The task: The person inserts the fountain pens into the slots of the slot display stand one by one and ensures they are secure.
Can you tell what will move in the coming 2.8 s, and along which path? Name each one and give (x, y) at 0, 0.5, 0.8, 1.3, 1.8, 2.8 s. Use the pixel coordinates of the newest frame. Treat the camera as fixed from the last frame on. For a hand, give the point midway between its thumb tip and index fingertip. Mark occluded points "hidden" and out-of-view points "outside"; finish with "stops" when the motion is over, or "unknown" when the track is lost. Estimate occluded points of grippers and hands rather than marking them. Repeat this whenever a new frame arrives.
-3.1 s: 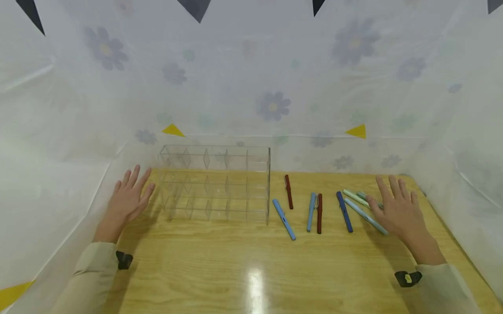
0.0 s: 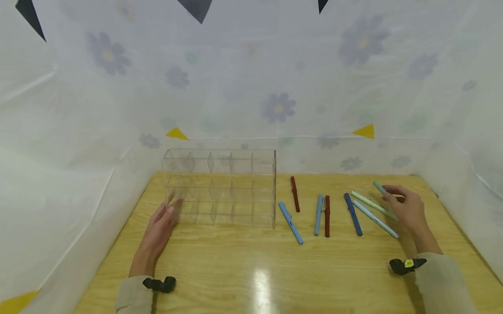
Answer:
sage green fountain pen: (387, 195) (386, 194) (381, 192) (369, 193) (352, 189) (303, 169)
right hand: (388, 190) (385, 183) (379, 183) (372, 177) (360, 171) (317, 151)

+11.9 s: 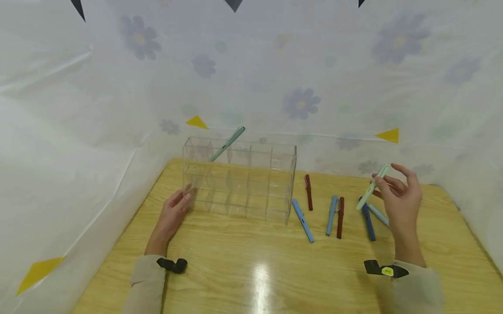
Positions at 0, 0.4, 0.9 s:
pale mint green fountain pen: (373, 187) (354, 179) (331, 155)
right hand: (387, 172) (368, 164) (350, 142)

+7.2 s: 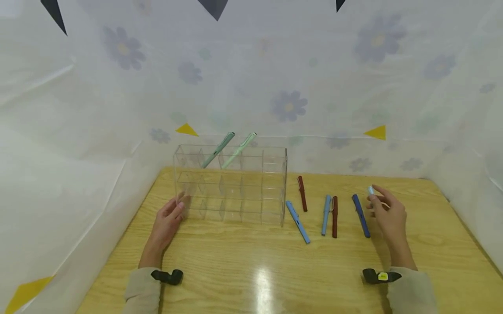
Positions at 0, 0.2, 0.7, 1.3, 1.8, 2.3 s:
pale sky blue fountain pen: (373, 204) (368, 208) (350, 197) (328, 169) (309, 144) (286, 136)
right hand: (376, 190) (370, 185) (358, 174) (345, 152) (329, 127) (309, 121)

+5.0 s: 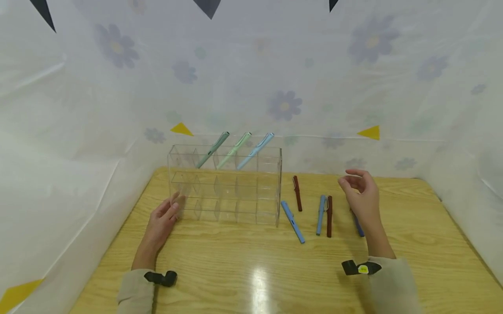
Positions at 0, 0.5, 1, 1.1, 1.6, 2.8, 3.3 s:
dark blue fountain pen: (356, 218) (356, 218) (355, 216) (355, 215) (355, 212) (335, 201) (315, 197)
right hand: (346, 176) (354, 190) (354, 202) (353, 202) (354, 202) (335, 180) (320, 173)

